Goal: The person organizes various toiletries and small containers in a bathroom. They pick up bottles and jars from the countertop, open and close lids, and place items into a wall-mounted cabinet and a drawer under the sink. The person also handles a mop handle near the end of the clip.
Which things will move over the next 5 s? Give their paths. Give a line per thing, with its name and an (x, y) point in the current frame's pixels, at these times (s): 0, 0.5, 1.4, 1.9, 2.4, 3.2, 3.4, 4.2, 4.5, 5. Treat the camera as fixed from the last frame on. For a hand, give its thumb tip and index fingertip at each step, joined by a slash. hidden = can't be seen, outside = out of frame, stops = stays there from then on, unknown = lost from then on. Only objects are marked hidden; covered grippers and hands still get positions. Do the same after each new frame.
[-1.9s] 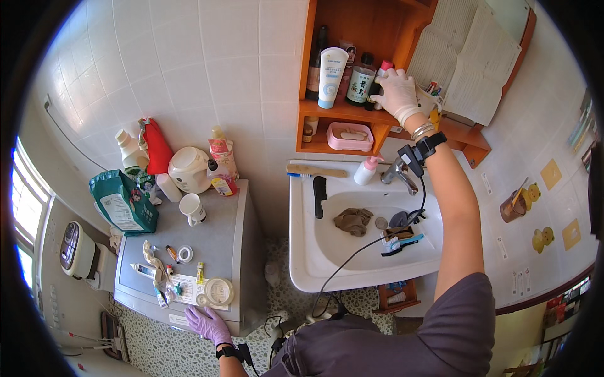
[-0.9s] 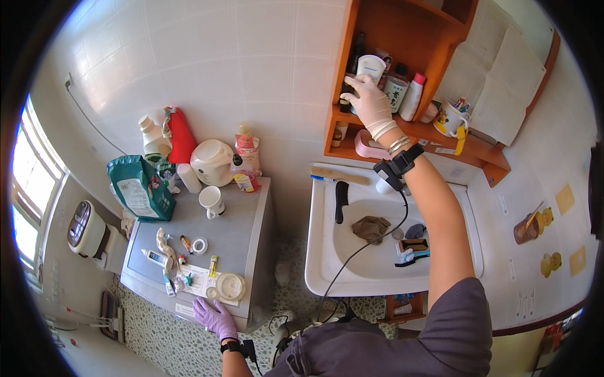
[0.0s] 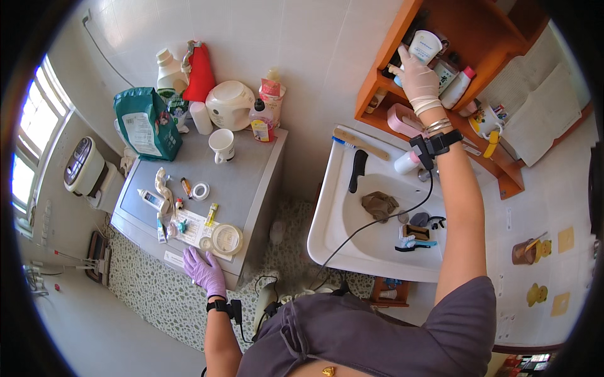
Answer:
black and gold lipstick: (392, 67) (394, 80) (283, 271) (283, 271) (273, 260) (270, 249) (269, 249) (314, 252) (317, 257) (318, 255)
black lipstick cap: (396, 59) (406, 77) (318, 262) (312, 261) (302, 243) hidden hidden hidden hidden hidden
left hand: (207, 254)/(190, 248) (204, 255)/(181, 252) (276, 283)/(283, 257) (287, 273)/(265, 269) (285, 270)/(260, 260) (244, 246)/(284, 244) (244, 245)/(283, 243) (328, 287)/(283, 252) (311, 283)/(282, 268) (311, 284)/(281, 270)
right hand: (390, 66)/(399, 44) (392, 82)/(399, 68) (291, 285)/(273, 263) (274, 291)/(297, 267) (266, 260)/(272, 245) (259, 221)/(262, 240) (257, 223)/(265, 242) (315, 226)/(280, 241) (304, 225)/(275, 244) (305, 228)/(280, 248)

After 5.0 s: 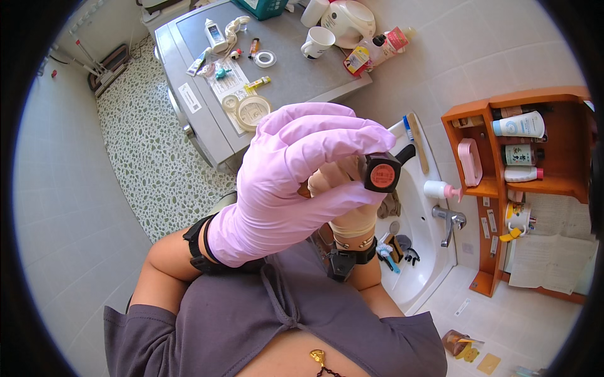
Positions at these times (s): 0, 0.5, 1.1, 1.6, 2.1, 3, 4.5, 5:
black and gold lipstick: (381, 174) (381, 180) (334, 134) (332, 147) (354, 152) (499, 112) hidden hidden
black lipstick cap: hidden hidden (362, 160) (371, 154) (375, 158) (505, 110) hidden hidden
small yellow bottle: (257, 84) (257, 84) (257, 84) (257, 84) (257, 84) (257, 84) (256, 91) (266, 92)
left hand: (368, 191)/(383, 143) (361, 196)/(382, 153) (331, 149)/(325, 109) (329, 160)/(323, 129) (342, 161)/(340, 126) (299, 139)/(286, 104) (210, 118)/(207, 99) (231, 85)/(234, 77)
right hand: (365, 149)/(334, 144) (382, 157)/(349, 146) (388, 142)/(366, 117) (403, 144)/(383, 110) (354, 162)/(368, 122) (498, 110)/(512, 103) (263, 90)/(257, 85) (271, 95)/(268, 82)

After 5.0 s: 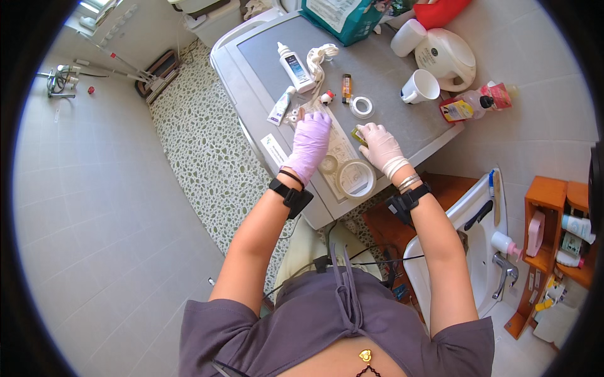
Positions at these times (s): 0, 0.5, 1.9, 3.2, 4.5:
small yellow bottle: (360, 138) (382, 128) (363, 124) hidden (361, 322)
left hand: (320, 129)/(323, 120) (336, 102)/(329, 96) (301, 122)/(291, 120) (290, 129)/(276, 130) (288, 103)/(274, 108)
right hand: (365, 144)/(362, 127) (373, 130)/(378, 125) (348, 127)/(352, 117) (396, 286)/(393, 287) (359, 322)/(360, 318)

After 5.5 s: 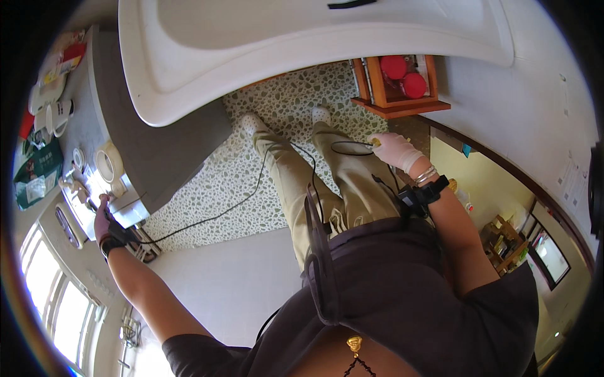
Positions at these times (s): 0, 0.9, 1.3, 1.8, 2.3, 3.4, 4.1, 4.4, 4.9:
small yellow bottle: (376, 143) hidden hidden hidden hidden hidden (391, 91) (393, 94) hidden
small teal figurine: hidden hidden hidden (331, 184) hidden (328, 176) (331, 162) (379, 111) (385, 88)
small red, white and black figurine: hidden (351, 134) (318, 168) hidden hidden (338, 159) (343, 147) hidden hidden
small pinkish trinket: hidden (393, 113) (422, 66) hidden hidden hidden hidden hidden hidden
left hand: (101, 196)/(108, 199) (374, 143)/(364, 136) (340, 167)/(332, 169) (348, 147)/(345, 167) (340, 161)/(336, 175) (332, 142)/(350, 157) (338, 133)/(353, 139) (385, 98)/(385, 100) (361, 95)/(362, 99)
right hand: (375, 146)/(370, 140) (410, 110)/(398, 121) (431, 54)/(416, 55) (406, 53)/(406, 56) (403, 51)/(402, 49) (381, 98)/(381, 85) (391, 89)/(390, 83) (399, 96)/(397, 91) (382, 107)/(378, 97)

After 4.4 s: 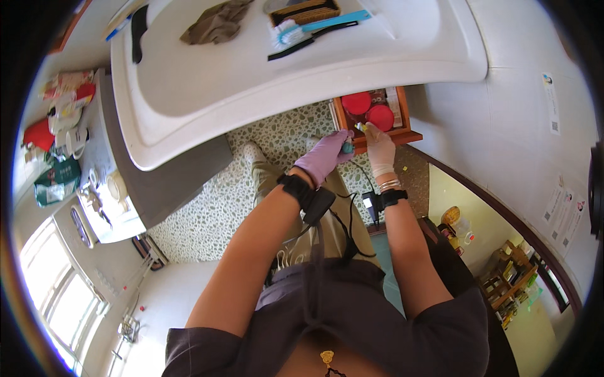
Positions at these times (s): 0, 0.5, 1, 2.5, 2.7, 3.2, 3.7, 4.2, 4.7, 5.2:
small teal figurine: (347, 147) (359, 122) hidden hidden hidden hidden hidden hidden hidden hidden
small orange tube with black cap: hidden hidden hidden (91, 185) (105, 191) (141, 175) (141, 175) (122, 197) (209, 186) (356, 124)
small clear glass bottle: hidden hidden hidden hidden hidden (90, 184) (92, 182) (56, 199) (183, 195) (281, 188)
left hand: (347, 135)/(351, 136) (323, 133)/(328, 136) (243, 208)/(246, 211) (100, 196)/(94, 191) (105, 210)/(96, 200) (84, 185)/(83, 183) (88, 184)/(84, 182) (62, 206)/(53, 202) (187, 202)/(184, 184) (281, 194)/(277, 178)
right hand: (368, 130)/(368, 125) (355, 142)/(353, 131) (312, 162)/(312, 156) (105, 182)/(110, 181) (106, 172)/(109, 174) (132, 163)/(133, 158) (132, 163)/(133, 159) (109, 190)/(109, 175) (192, 195)/(197, 198) (350, 126)/(357, 121)

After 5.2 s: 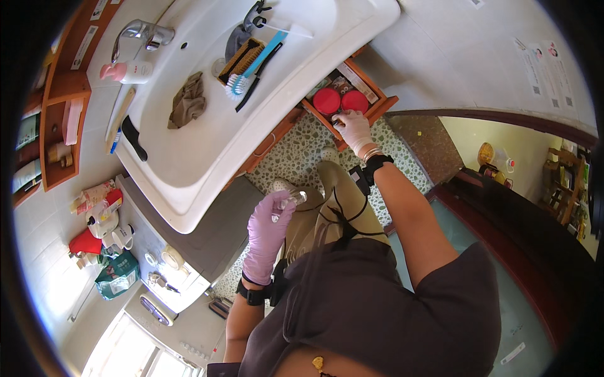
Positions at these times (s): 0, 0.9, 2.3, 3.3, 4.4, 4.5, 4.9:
small clear glass bottle: (291, 201) (300, 179) hidden (40, 214) hidden hidden hidden
left hand: (293, 205)/(285, 195) (305, 180)/(296, 172) (204, 279)/(202, 281) (192, 260)/(179, 270) stops
right hand: (336, 125)/(339, 117) (335, 126)/(331, 116) (253, 177)/(262, 190) (47, 223)/(33, 205) unknown

